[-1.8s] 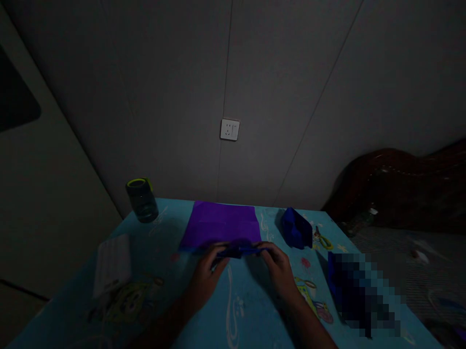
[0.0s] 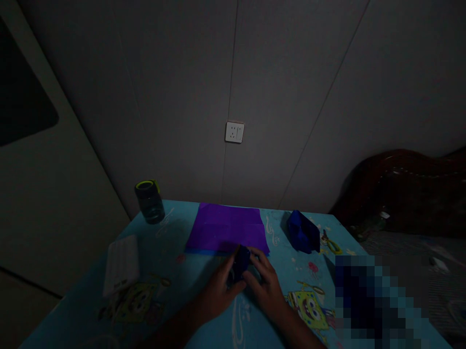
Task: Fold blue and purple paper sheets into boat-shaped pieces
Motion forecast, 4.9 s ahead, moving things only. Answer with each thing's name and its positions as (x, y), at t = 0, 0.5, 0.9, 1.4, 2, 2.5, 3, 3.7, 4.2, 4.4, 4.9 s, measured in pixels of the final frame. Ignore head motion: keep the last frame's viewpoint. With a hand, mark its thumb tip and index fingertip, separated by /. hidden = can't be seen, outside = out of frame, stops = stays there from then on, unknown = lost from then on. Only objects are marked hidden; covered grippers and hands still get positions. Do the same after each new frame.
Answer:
blue paper boat: (240, 263) (243, 261) (240, 270) (240, 280) (243, 266) (258, 277) (248, 287) (247, 278) (249, 265) (250, 266) (240, 258)
left hand: (243, 280)/(240, 249) (232, 268)/(235, 241) (239, 265)/(240, 252) (241, 274)/(241, 266) (229, 256)/(227, 256) (248, 298)/(254, 276) (255, 285)/(252, 280) (257, 279)/(255, 293) (251, 276)/(253, 290) (254, 278)/(254, 293) (244, 268)/(243, 257)
right hand: (245, 272)/(243, 250) (262, 263)/(250, 261) (255, 271)/(241, 267) (244, 273)/(243, 272) (268, 250)/(264, 255) (277, 251)/(273, 254) (271, 251)/(263, 253) (260, 253)/(252, 265) (260, 250)/(251, 262) (258, 252)/(250, 267) (250, 258)/(244, 245)

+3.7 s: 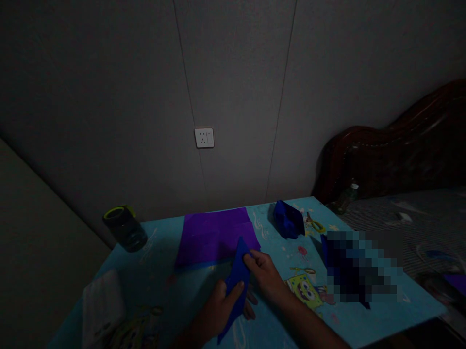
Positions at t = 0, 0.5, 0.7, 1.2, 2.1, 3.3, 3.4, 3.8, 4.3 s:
blue paper boat: (237, 281) (239, 267) (239, 268) (230, 263) (225, 262) (317, 269) stops
left hand: (247, 280)/(249, 293) (241, 279)/(247, 291) (244, 279)/(248, 293) (233, 272)/(234, 260) (228, 264)/(225, 251) (239, 279)/(241, 281) (239, 279)/(240, 281) (235, 276)/(238, 277) (189, 254)/(189, 248)
right hand: (244, 253)/(241, 267) (245, 250)/(240, 264) (243, 252)/(240, 269) (237, 260)/(232, 248) (238, 267)/(235, 250) (355, 333)/(326, 297) (357, 334)/(326, 298) (342, 338)/(318, 307) (248, 240)/(252, 240)

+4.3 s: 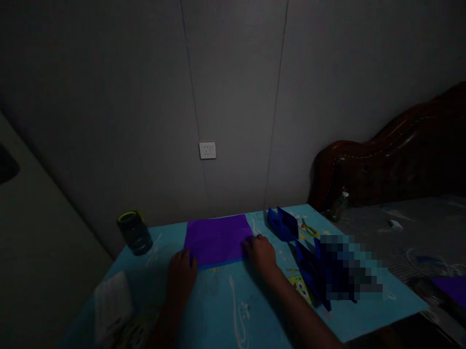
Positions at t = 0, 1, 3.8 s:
purple paper sheet: (219, 240) (219, 240) (225, 271)
left hand: (192, 257)/(192, 251) (201, 267)/(203, 261) (204, 276)/(207, 269)
right hand: (247, 244)/(250, 244) (253, 240)/(254, 232) (247, 251)/(248, 242)

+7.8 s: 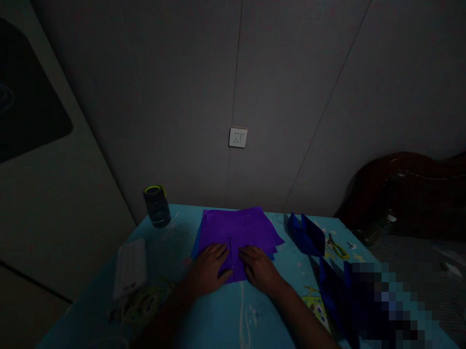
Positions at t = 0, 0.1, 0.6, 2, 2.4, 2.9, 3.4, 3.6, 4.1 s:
purple paper sheet: (232, 259) (233, 259) (235, 261) (236, 265) (242, 254) (241, 244) (243, 243) (243, 242) (245, 248)
left hand: (230, 271)/(232, 251) (232, 284)/(233, 254) (228, 274)/(233, 272) (227, 266)/(229, 243) (222, 249)/(218, 244) (220, 247)/(217, 240) (223, 249)/(221, 236) (226, 252)/(223, 238) (221, 249)/(221, 244)
right hand: (245, 265)/(235, 254) (239, 280)/(237, 255) (246, 268)/(239, 270) (248, 266)/(248, 254) (260, 248)/(267, 246) (266, 245)/(274, 245) (270, 243)/(272, 241) (268, 243)/(270, 234) (267, 246)/(265, 242)

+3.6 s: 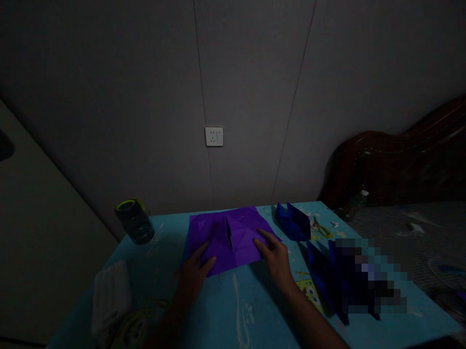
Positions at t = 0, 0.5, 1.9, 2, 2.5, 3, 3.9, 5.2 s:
purple paper sheet: (230, 243) (232, 249) (230, 251) (229, 255) (232, 261) (232, 251) (229, 242) (225, 251)
left hand: (214, 257)/(211, 243) (208, 255)/(208, 250) (204, 251)/(192, 236) (204, 253)/(199, 241) (207, 259)/(204, 251) (210, 256)/(210, 250) (213, 254)/(209, 240) (219, 258)/(218, 246)
right hand: (254, 239)/(256, 230) (253, 243)/(251, 239) (253, 245)/(256, 232) (253, 247)/(255, 235) (258, 251)/(254, 246) (265, 239)/(257, 246) (254, 241)/(251, 230) (246, 267)/(236, 261)

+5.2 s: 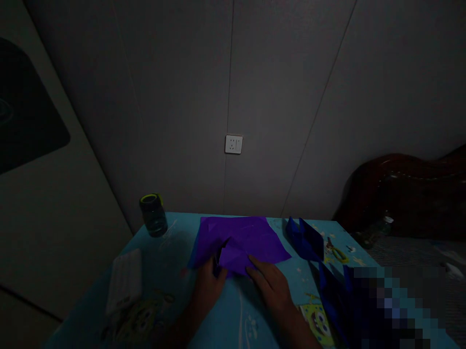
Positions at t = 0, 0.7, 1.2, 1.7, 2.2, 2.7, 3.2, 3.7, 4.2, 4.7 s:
purple paper sheet: (234, 257) (235, 260) (228, 261) (231, 258) (244, 273) (241, 267) (234, 258) (239, 265) (237, 264) (229, 262)
left hand: (227, 263)/(227, 251) (217, 270)/(221, 254) unknown
right hand: (254, 276)/(245, 268) (252, 277)/(252, 261) (240, 283)/(228, 270) (246, 283)/(230, 272) (253, 270)/(251, 269) (251, 264)/(260, 243) (243, 275)/(246, 284) (246, 269)/(251, 250) (244, 271)/(252, 284) (241, 281)/(239, 266)

